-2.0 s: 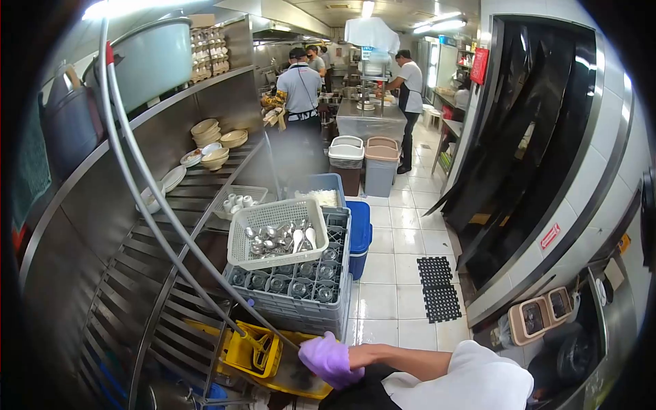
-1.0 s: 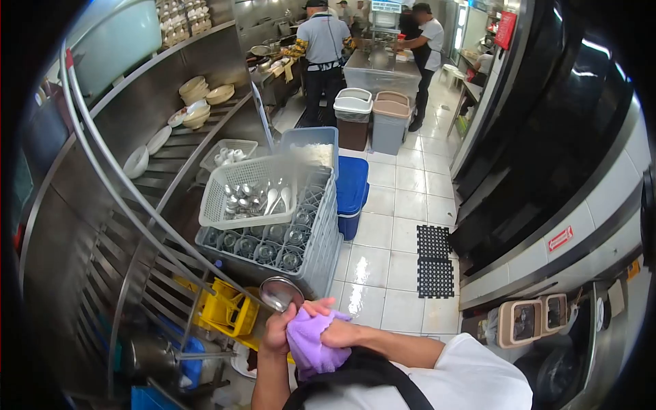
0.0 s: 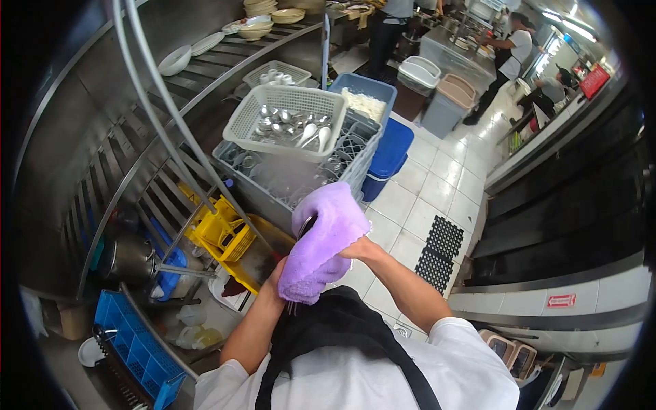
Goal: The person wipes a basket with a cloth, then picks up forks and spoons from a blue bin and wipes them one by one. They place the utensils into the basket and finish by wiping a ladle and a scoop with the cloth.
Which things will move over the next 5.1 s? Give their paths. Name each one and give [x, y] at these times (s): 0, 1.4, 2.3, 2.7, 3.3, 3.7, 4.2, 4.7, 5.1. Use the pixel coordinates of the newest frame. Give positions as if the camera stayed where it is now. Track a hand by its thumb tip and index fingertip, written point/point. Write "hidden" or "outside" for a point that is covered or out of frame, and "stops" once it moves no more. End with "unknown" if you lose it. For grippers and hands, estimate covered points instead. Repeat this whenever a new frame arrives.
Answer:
purple cloth: [322, 241] [300, 183] [285, 204] [294, 207] [305, 221] [303, 209] [286, 219] [292, 193] [284, 209]
bunch of steel serving spoons: [301, 251] [256, 198] [257, 226] [267, 230] [260, 207] [266, 211] [254, 233] [237, 229] [256, 213]
left hand: [298, 241]/[315, 244] [269, 199]/[276, 200] [254, 226]/[265, 227] [282, 228]/[285, 231] [277, 228]/[278, 236] [279, 232]/[281, 240] [264, 235]/[265, 242] [240, 226]/[245, 227] [265, 218]/[271, 221]
right hand: [315, 236]/[310, 214] [300, 157]/[295, 156] [280, 198]/[276, 202] [292, 213]/[285, 204] [297, 208]/[296, 205] [304, 191]/[302, 190] [276, 222]/[269, 227] [310, 151]/[304, 151] [277, 197]/[273, 196]

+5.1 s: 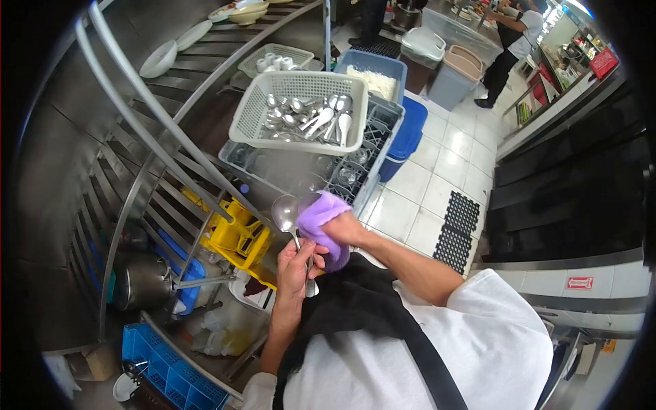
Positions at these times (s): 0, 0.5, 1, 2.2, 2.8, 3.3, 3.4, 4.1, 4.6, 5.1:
purple cloth: [326, 223] [349, 219] [336, 210] [322, 202] [312, 210] [255, 263] [261, 297] [199, 273] [300, 267] [335, 211]
bunch of steel serving spoons: [293, 232] [316, 228] [301, 216] [318, 221] hidden hidden hidden hidden hidden hidden
bunch of small steel ladles: [134, 369] [134, 369] [134, 369] [134, 369] [134, 369] [130, 358] [130, 354] [177, 315] [262, 202] [312, 212]
left hand: [306, 237]/[312, 239] [331, 232]/[334, 238] [319, 229]/[320, 228] [307, 243]/[317, 245] [134, 366]/[135, 372] [132, 354]/[135, 359] [130, 346]/[133, 352] [169, 296]/[167, 293] [277, 215]/[289, 218] [306, 219]/[319, 222]
right hand: [316, 211]/[310, 209] [342, 202]/[336, 209] [327, 212]/[317, 216] [333, 184]/[322, 187] [305, 154]/[300, 164] [280, 291]/[279, 287] [286, 299]/[285, 292] [212, 300]/[198, 284] [302, 262]/[289, 255] [326, 203]/[320, 184]

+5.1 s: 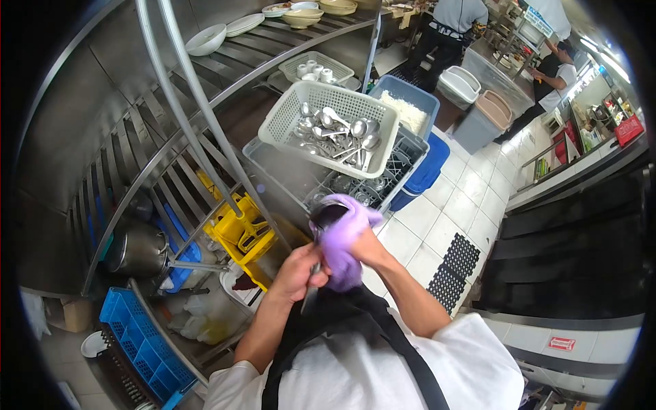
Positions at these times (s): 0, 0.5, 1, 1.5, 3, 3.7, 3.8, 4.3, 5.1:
purple cloth: [345, 238] [336, 225] [318, 227] [325, 237] [324, 230] [324, 238] [318, 241] [303, 248] [293, 220]
bunch of small steel ladles: [323, 234] [298, 228] [282, 240] [268, 239] [283, 240] [307, 233] [315, 226] [320, 210] hidden
small steel ladle: hidden hidden [337, 198] [353, 153] [353, 153] hidden hidden hidden hidden
left hand: [316, 240]/[328, 245] [305, 226]/[310, 237] [297, 242]/[302, 250] [262, 235]/[270, 237] [282, 243]/[295, 243] [302, 248]/[307, 257] [310, 247]/[318, 259] [306, 267]/[311, 271] [109, 320]/[105, 319]
right hand: [339, 228]/[337, 208] [325, 214]/[320, 207] [321, 224]/[311, 218] [340, 196]/[334, 196] [342, 180]/[334, 183] [320, 219]/[319, 218] [318, 227]/[312, 230] [318, 231]/[314, 239] [342, 161]/[294, 155]

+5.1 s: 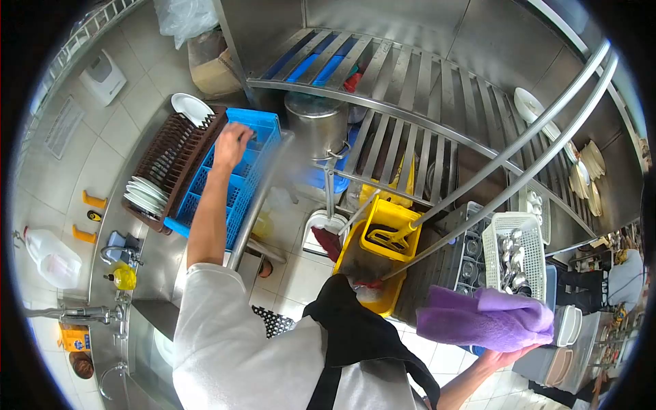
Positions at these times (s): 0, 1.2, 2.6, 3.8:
purple cloth: [486, 319] [481, 337] [463, 332] outside
left hand: [249, 132]/[248, 126] [472, 321]/[469, 324] [429, 342]/[443, 317] outside/[525, 405]
right hand: [540, 335]/[536, 302] [493, 336]/[494, 320] [483, 324]/[479, 319] outside

